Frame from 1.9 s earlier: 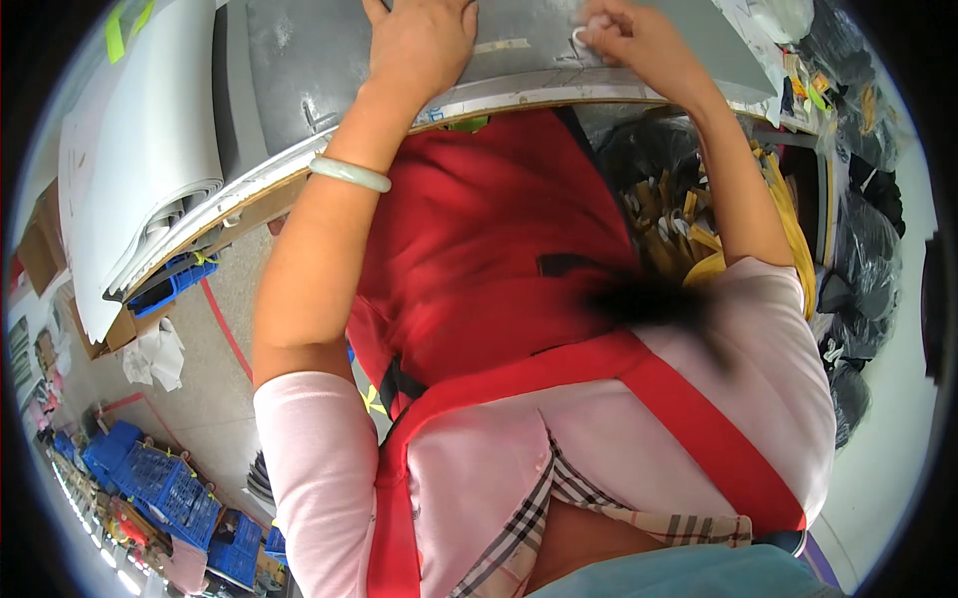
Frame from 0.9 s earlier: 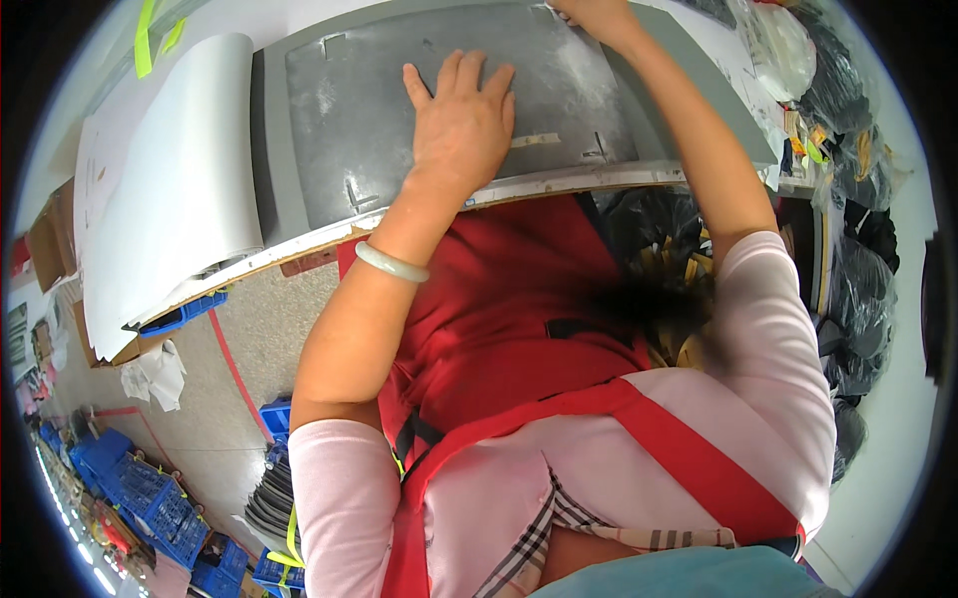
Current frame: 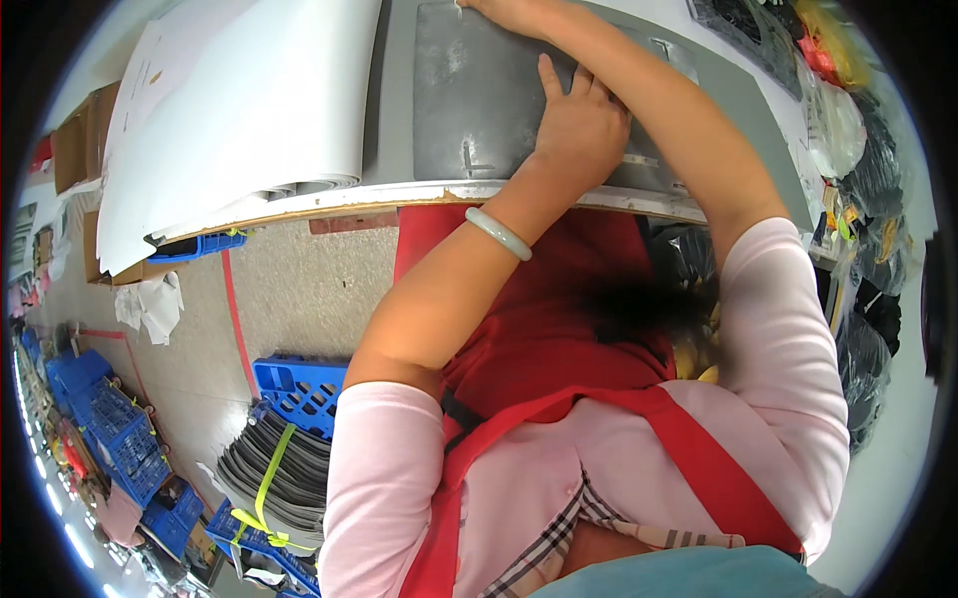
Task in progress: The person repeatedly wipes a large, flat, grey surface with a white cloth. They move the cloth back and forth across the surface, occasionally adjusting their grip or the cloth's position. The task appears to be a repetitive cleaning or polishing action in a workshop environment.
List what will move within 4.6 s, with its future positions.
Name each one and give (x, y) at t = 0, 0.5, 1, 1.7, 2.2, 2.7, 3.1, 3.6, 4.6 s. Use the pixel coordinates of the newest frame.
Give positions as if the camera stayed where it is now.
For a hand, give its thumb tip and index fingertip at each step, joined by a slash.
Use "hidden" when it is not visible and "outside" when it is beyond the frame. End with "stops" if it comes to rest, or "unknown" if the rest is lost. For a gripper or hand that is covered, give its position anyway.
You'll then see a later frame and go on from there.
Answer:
small white chalk piece: (458, 4) (476, 9) (482, 138) (471, 156) (628, 77) (701, 79) hidden hidden hidden
dark grey slotted template: (546, 93) (546, 93) (546, 93) (546, 93) (546, 93) (567, 93) (562, 74) (572, 92) (597, 82)
grey fabric sheet with white backing: (733, 120) (733, 120) (733, 120) (733, 120) (733, 120) (733, 120) (733, 120) (649, 180) (378, 87)
left hand: (627, 116)/(621, 85) (629, 116)/(620, 82) (630, 116)/(626, 84) (627, 127)/(625, 87) (633, 109)/(628, 86) (617, 102)/(613, 79) (586, 179)/(594, 153) (552, 163)/(568, 146) (656, 85)/(644, 81)
right hand: (459, 1)/outside outside/(477, 2) (501, 126)/(514, 103) (482, 142)/(497, 121) (638, 78)/(635, 78) (707, 78)/(701, 79) (707, 72)/(698, 68) (706, 75)/(693, 69) (730, 125)/(719, 113)

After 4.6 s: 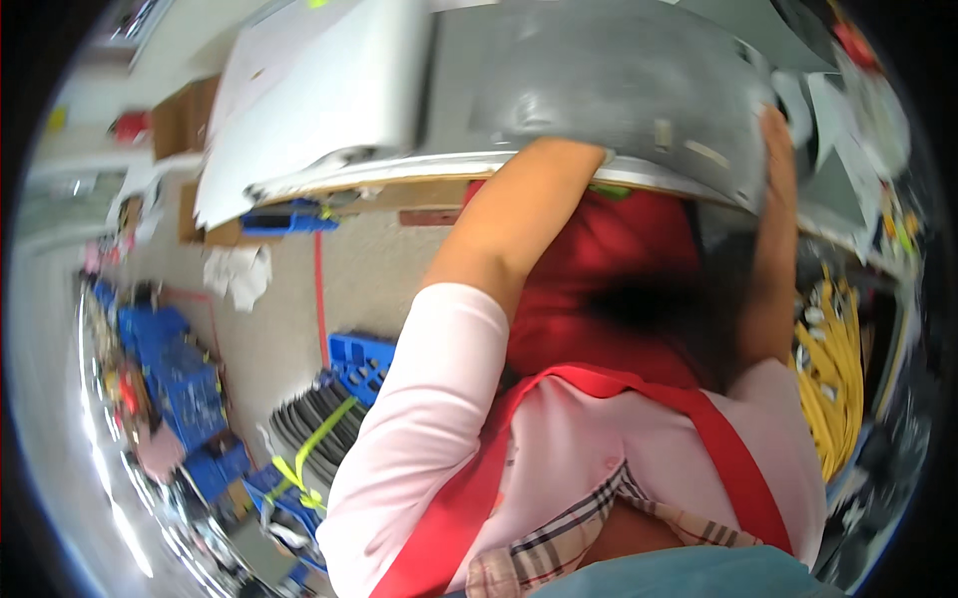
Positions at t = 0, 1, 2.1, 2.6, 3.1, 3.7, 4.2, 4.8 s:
small white chalk piece: hidden hidden hidden hidden hidden (706, 78) (706, 146) (712, 142)
dark grey slotted template: (636, 82) (639, 103) (592, 115) (593, 100) (592, 100) (600, 105) (588, 94) (588, 94)
grey fabric sheet with white backing: (442, 90) (345, 81) stops
left hand: (682, 76)/(673, 75) (240, 111)/(219, 109) (510, 153)/(502, 140) (504, 149)/(498, 138) (506, 149)/(499, 138) (637, 105)/(625, 105) (634, 99)/(634, 76) (636, 99)/(636, 76)
right hand: (762, 111)/(754, 103) (758, 74)/(754, 70) (705, 76)/(706, 81) (699, 75)/(702, 81) (697, 75)/(703, 81) (707, 79)/(712, 86) (711, 146)/(714, 150) (712, 148)/(717, 157)

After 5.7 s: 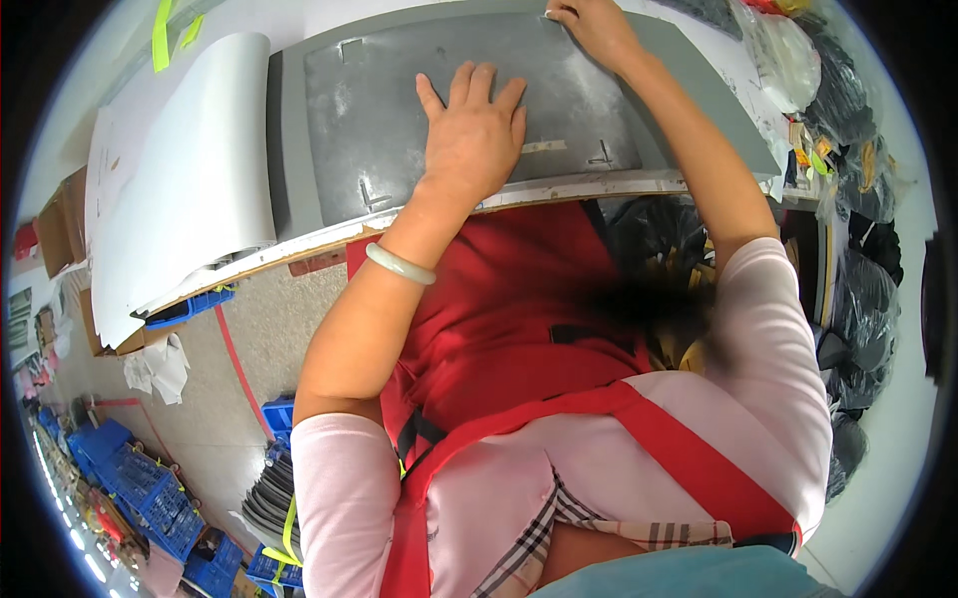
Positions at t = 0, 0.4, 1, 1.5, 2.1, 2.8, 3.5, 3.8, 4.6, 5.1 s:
small white chalk piece: (549, 13) (565, 7) (383, 31) (370, 34) (376, 90) (376, 168) (478, 60) (615, 52) hidden hidden
dark grey slotted template: (467, 108) (467, 108) (467, 108) (467, 108) (467, 108) (467, 108) (467, 108) (493, 84) (488, 25) (490, 30)
left hand: (516, 110)/(516, 81) (518, 110)/(516, 80) (527, 108)/(517, 81) (535, 104)/(521, 74) (534, 109)/(520, 71) (535, 97)/(520, 66) (540, 98)/(531, 68) (530, 108)/(519, 89) (547, 163)/(543, 145) (532, 162)/(525, 149)
right hand: (549, 12)/(558, 15) (561, 12)/(565, 19) (383, 28)/(392, 28) (366, 22)/(375, 17) (373, 81)/(382, 83) (392, 185)/(404, 157) (502, 66)/(499, 54) (619, 48)/(620, 43) (604, 25)/(596, 22) (609, 28)/(600, 24)

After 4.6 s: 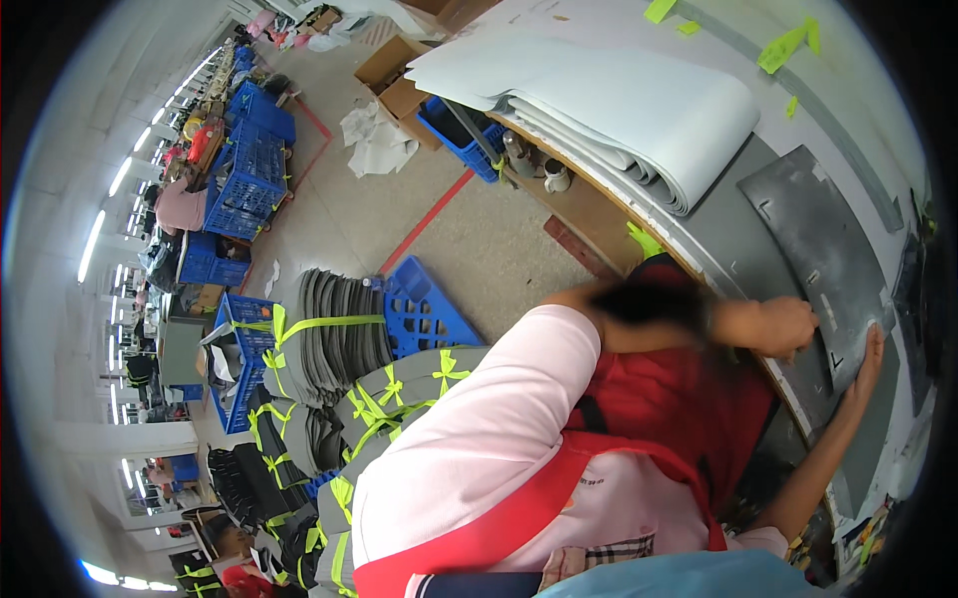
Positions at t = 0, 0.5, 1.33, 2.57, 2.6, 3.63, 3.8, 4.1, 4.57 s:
dark grey slotted template: (826, 254) (825, 259) (826, 261) (794, 282) (794, 282) (792, 276) (791, 275) (791, 276) (808, 244)
grey fabric sheet with white backing: (756, 269) (756, 269) (756, 269) (809, 363) (809, 365) (809, 366) (808, 367) (805, 365) (823, 370)
left hand: (787, 365)/(794, 354) (782, 355)/(786, 344) (779, 344)/(785, 335) (781, 336)/(782, 332) (781, 334)/(782, 331) (783, 338)/(783, 335) (784, 338)/(783, 333) (781, 336)/(782, 336) (791, 351)/(809, 358)

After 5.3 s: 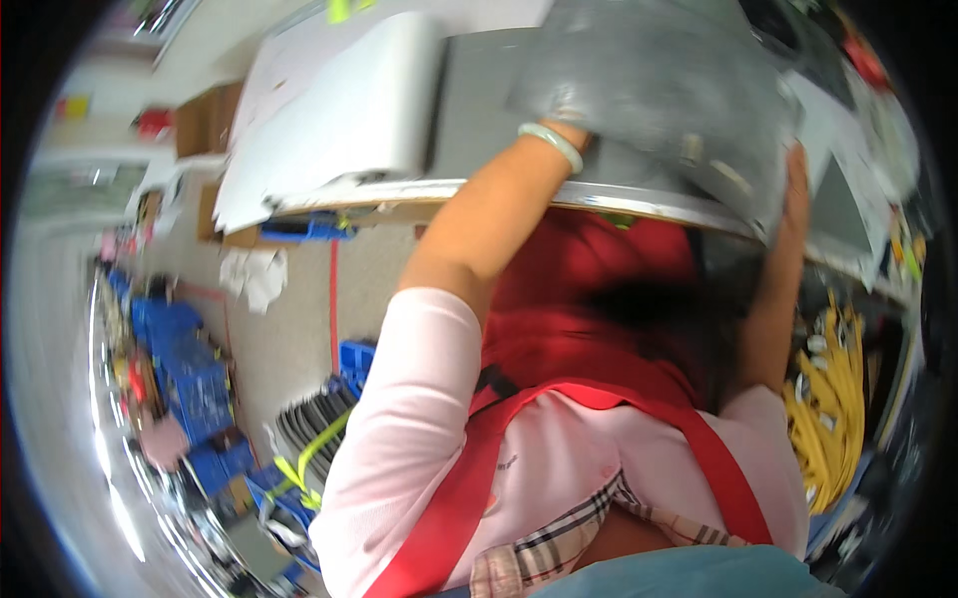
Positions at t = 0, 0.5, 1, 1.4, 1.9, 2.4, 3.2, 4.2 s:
small white chalk piece: hidden (792, 142) (730, 91) hidden hidden hidden hidden (710, 178)
dark grey slotted template: (666, 82) (675, 110) (622, 123) (597, 139) (598, 142) (600, 142) (596, 129) (598, 119)
grey fabric sheet with white backing: (486, 97) (359, 106) (369, 107) stops
left hand: (675, 98)/(686, 91) (236, 155)/(229, 160) (328, 109)/(320, 99) (515, 179)/(513, 159) (515, 178)/(515, 163) (518, 177)/(519, 165) (516, 178)/(517, 168) (643, 126)/(642, 101)
right hand: (790, 149)/(779, 132) (787, 139)/(777, 129) (740, 103)/(739, 97) (706, 89)/(713, 95) (712, 91)/(718, 96) (714, 94)/(719, 98) (707, 93)/(711, 96) (715, 179)/(715, 175)

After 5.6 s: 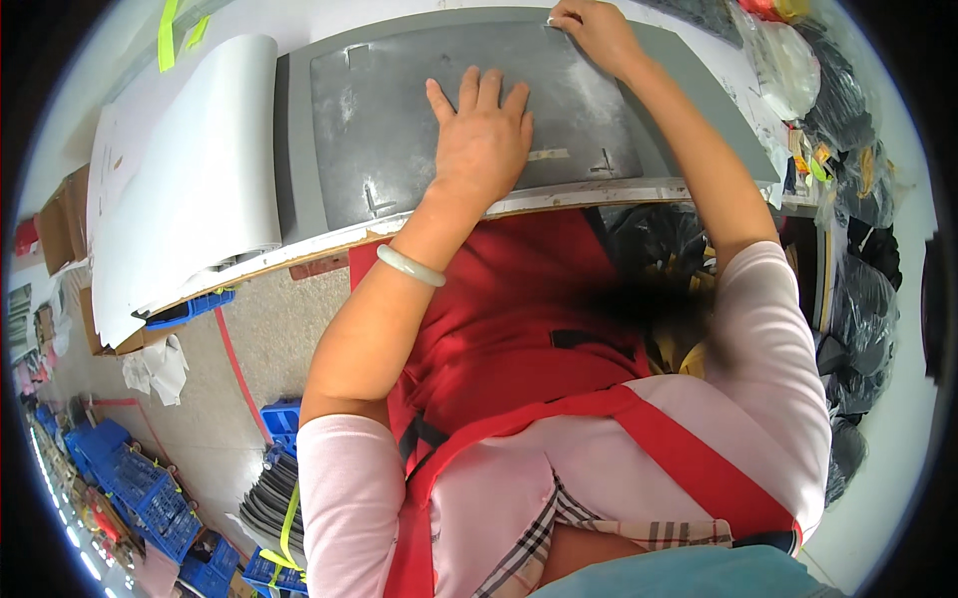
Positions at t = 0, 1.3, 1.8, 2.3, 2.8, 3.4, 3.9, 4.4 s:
small white chalk piece: (551, 21) (362, 43) (377, 42) (390, 178) (384, 174) (415, 131) (617, 47) hidden
dark grey slotted template: (472, 115) (472, 115) (472, 115) (472, 115) (472, 115) (472, 115) (490, 102) (481, 89)
left hand: (524, 116)/(520, 86) (543, 112)/(527, 80) (544, 114)/(528, 76) (545, 113)/(529, 81) (536, 108)/(526, 83) (525, 95)/(521, 70) (529, 106)/(518, 82) (468, 188)/(464, 153)
right hand: (555, 19)/(561, 22) (361, 40)/(368, 37) (368, 34)/(375, 38) (393, 152)/(400, 147) (395, 176)/(401, 161) (426, 124)/(434, 119) (619, 50)/(609, 48) (603, 39)/(593, 34)

